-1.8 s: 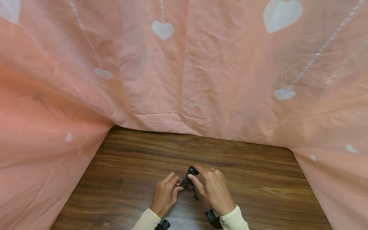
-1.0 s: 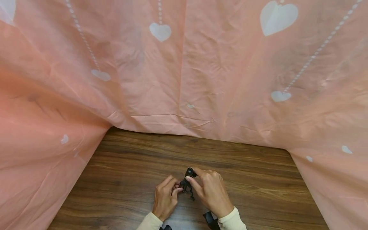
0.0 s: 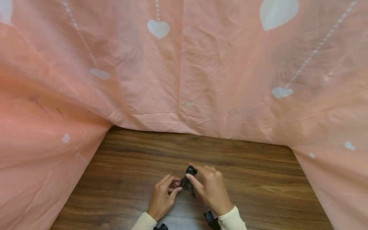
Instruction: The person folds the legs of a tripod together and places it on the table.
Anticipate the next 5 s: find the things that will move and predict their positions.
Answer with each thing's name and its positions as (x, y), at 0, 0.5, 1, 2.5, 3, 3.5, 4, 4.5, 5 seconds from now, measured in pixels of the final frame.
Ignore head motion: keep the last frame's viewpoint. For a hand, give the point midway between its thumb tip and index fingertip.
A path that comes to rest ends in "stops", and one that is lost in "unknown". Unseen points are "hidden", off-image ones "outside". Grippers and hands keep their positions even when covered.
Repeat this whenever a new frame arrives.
left hand: (185, 185) (180, 174) (194, 168) stops
right hand: (191, 171) (198, 175) (199, 186) (196, 191) (195, 189) (195, 189) (202, 188) stops

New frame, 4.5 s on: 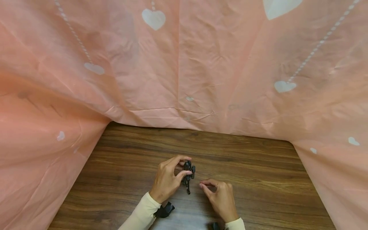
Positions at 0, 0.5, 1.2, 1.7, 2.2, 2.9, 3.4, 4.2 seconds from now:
right hand: (204, 184) (204, 184) (203, 184) (203, 185) (202, 185) (198, 189) stops

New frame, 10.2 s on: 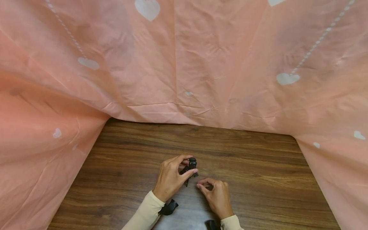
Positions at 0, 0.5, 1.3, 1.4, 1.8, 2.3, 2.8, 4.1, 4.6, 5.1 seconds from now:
black mini tripod: (190, 171) (192, 171) (191, 169) (190, 169) (188, 170) (189, 167) (190, 166) (191, 170) (190, 173) (188, 179)
left hand: (198, 164) (200, 163) (201, 163) (200, 163) (197, 161) (190, 155) (186, 154) (176, 165) (174, 172) (174, 178)
right hand: (201, 184) (200, 183) (200, 181) (199, 181) (201, 179) (200, 176) (197, 177) (211, 177) (211, 178) (210, 183)

